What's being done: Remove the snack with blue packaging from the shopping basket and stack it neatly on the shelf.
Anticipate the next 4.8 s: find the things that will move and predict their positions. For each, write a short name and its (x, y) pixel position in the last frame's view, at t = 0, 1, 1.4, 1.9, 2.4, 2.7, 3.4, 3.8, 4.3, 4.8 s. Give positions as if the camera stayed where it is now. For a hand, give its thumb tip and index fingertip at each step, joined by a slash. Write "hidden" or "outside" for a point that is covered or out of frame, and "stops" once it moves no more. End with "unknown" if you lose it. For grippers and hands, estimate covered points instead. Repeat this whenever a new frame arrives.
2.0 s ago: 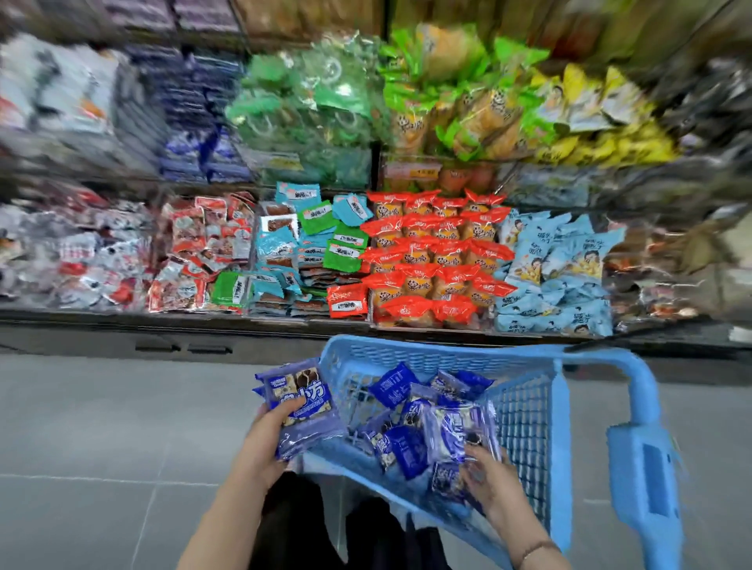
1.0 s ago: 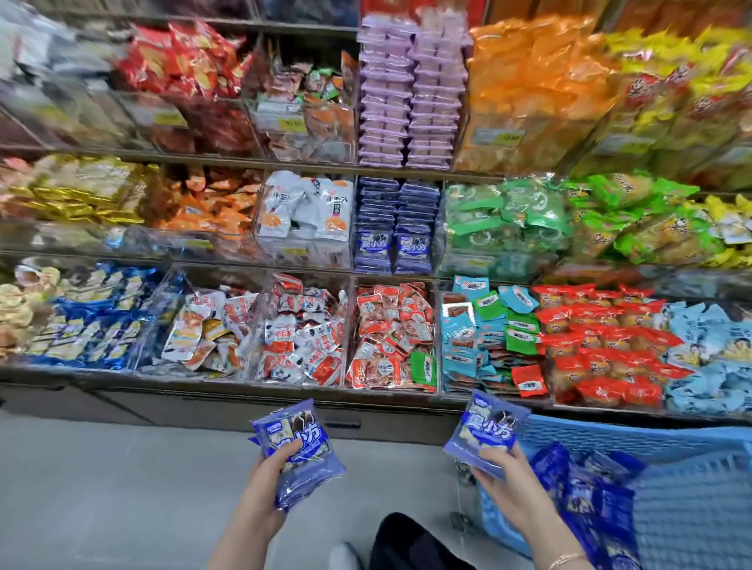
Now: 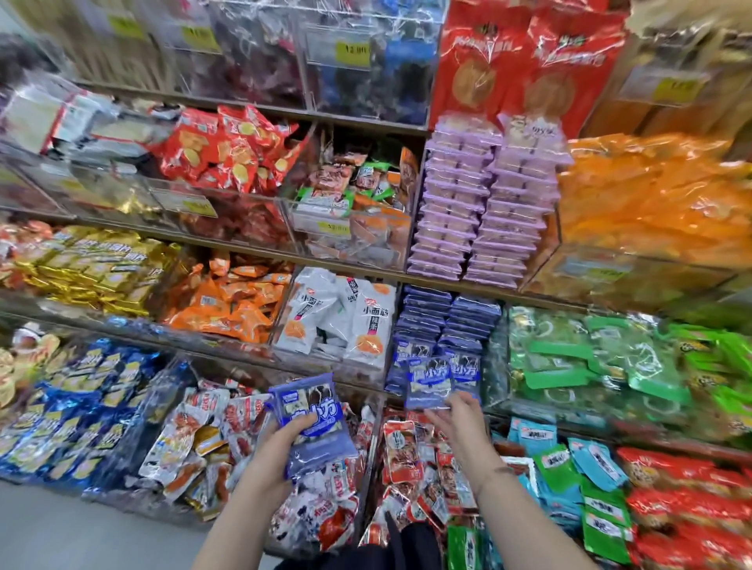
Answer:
blue snack packet: (430, 382) (456, 368) (455, 362) hidden hidden hidden hidden hidden hidden hidden
blue snack packet: (313, 417) (322, 392) (355, 384) (454, 385) (463, 369) stops
blue snack packet: (315, 433) (323, 405) (352, 400) (338, 393) (337, 393) (361, 392) (425, 362) (415, 349) stops
left hand: (319, 421)/(320, 412) (328, 392)/(324, 380) (363, 388)/(355, 375) (339, 371)/(328, 371) (340, 375)/(336, 371) (359, 379)/(362, 369) (354, 369)/(330, 361) (346, 409)/(329, 361) (345, 412)/(331, 361) (371, 438)/(357, 405)
right hand: (442, 399)/(447, 391) (429, 376)/(437, 359) (374, 398)/(376, 391) (466, 399)/(464, 399) (469, 392)/(468, 396) (407, 401)/(400, 403) (439, 376)/(439, 373) (427, 357)/(432, 358) (444, 394)/(435, 392) (448, 446)/(438, 446)

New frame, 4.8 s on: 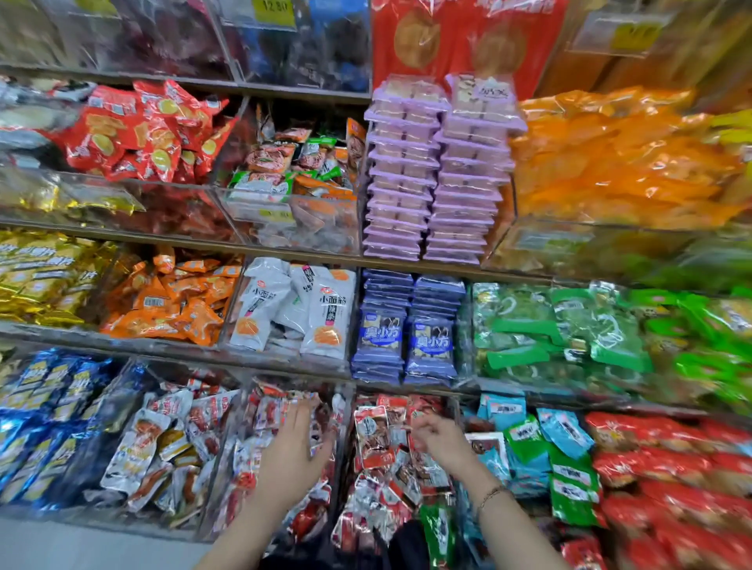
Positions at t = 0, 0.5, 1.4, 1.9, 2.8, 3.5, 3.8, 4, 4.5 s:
left hand: (333, 434)/(318, 400) outside outside outside outside outside outside outside outside
right hand: (416, 431)/(406, 432) outside outside outside outside outside outside outside outside

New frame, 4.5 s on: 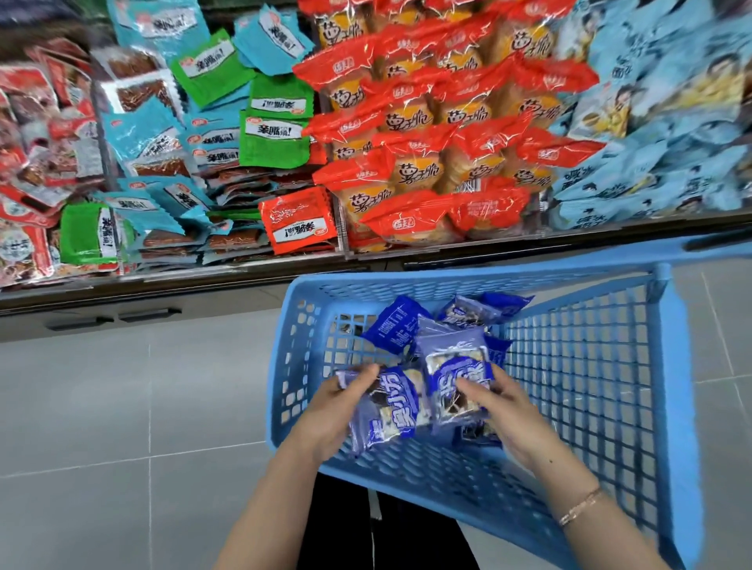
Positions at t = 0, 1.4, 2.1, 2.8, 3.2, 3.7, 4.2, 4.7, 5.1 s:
blue snack packet: (455, 374) (415, 387) (452, 358) (413, 398) (324, 397) (323, 392) (246, 449) outside outside
blue snack packet: (382, 407) (399, 389) (390, 352) (409, 407) (325, 409) (326, 403) (259, 455) outside outside
blue snack packet: (437, 330) (437, 330) hidden hidden (433, 345) (425, 344) (526, 380) (356, 346) outside
left hand: (381, 369)/(385, 377) (371, 323)/(401, 349) (368, 337)/(393, 339) (422, 411)/(412, 378) (335, 403)/(328, 385) (332, 396)/(324, 380) (261, 453)/(269, 426) outside outside
right hand: (452, 387)/(456, 356) (427, 375)/(420, 354) (469, 367)/(459, 343) (421, 361)/(430, 335) (438, 368)/(448, 377) (416, 357)/(438, 358) (509, 414)/(523, 408) (322, 422)/(338, 385) outside

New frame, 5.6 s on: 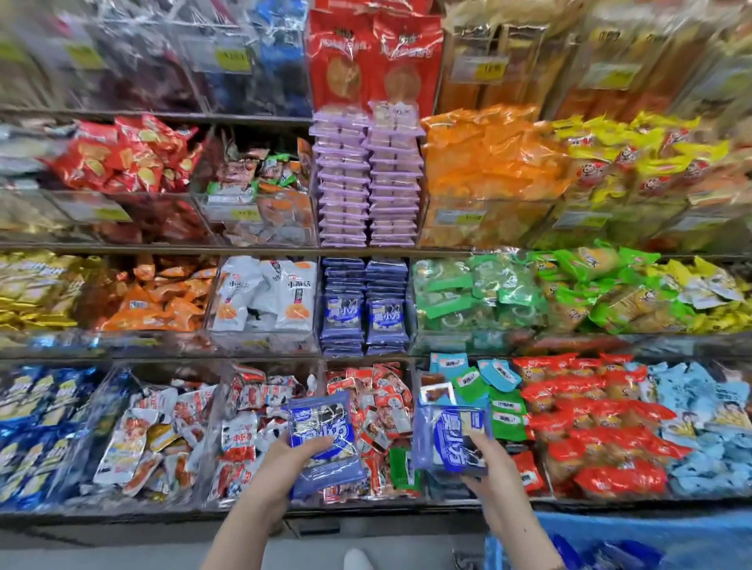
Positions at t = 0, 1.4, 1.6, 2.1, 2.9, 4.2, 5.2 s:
blue snack packet: (324, 441) (289, 324) (294, 320) (319, 323) (342, 307) hidden hidden
blue snack packet: (327, 452) (291, 330) (296, 326) (298, 312) (301, 319) (341, 299) (343, 306)
blue snack packet: (452, 438) (385, 314) (383, 308) stops
left hand: (336, 448)/(321, 433) (295, 315)/(274, 316) (300, 320)/(284, 317) (307, 297)/(307, 307) (302, 302)/(291, 312) (313, 326)/(302, 318) (308, 323)/(301, 314)
right hand: (461, 429)/(458, 430) (377, 320)/(406, 329) (372, 332)/(394, 323) (331, 328)/(335, 322) (354, 339)/(350, 301) (350, 300)/(356, 289) (354, 328)/(359, 308)

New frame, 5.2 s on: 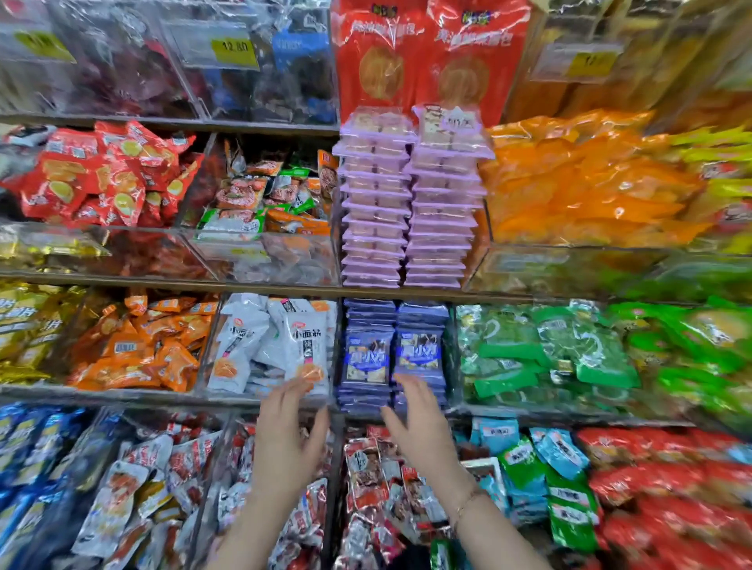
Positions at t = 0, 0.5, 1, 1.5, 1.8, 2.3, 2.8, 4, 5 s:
left hand: (322, 407)/(315, 387) outside outside outside outside outside outside outside outside
right hand: (381, 404)/(388, 373) outside outside outside outside outside outside outside outside

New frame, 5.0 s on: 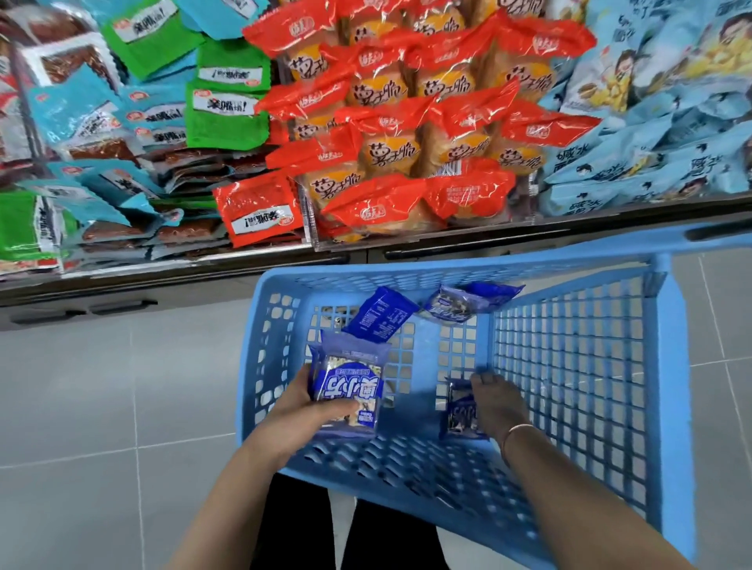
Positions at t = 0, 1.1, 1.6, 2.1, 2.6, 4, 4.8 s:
blue snack packet: (345, 394) (49, 564) outside hidden outside outside outside
blue snack packet: (350, 383) (83, 517) outside hidden outside outside outside
blue snack packet: (464, 410) (369, 404) hidden outside outside outside outside
left hand: (355, 408)/(343, 375) outside/(29, 507) outside unknown
right hand: (487, 410)/(475, 372) (396, 429)/(411, 380) outside outside outside outside outside

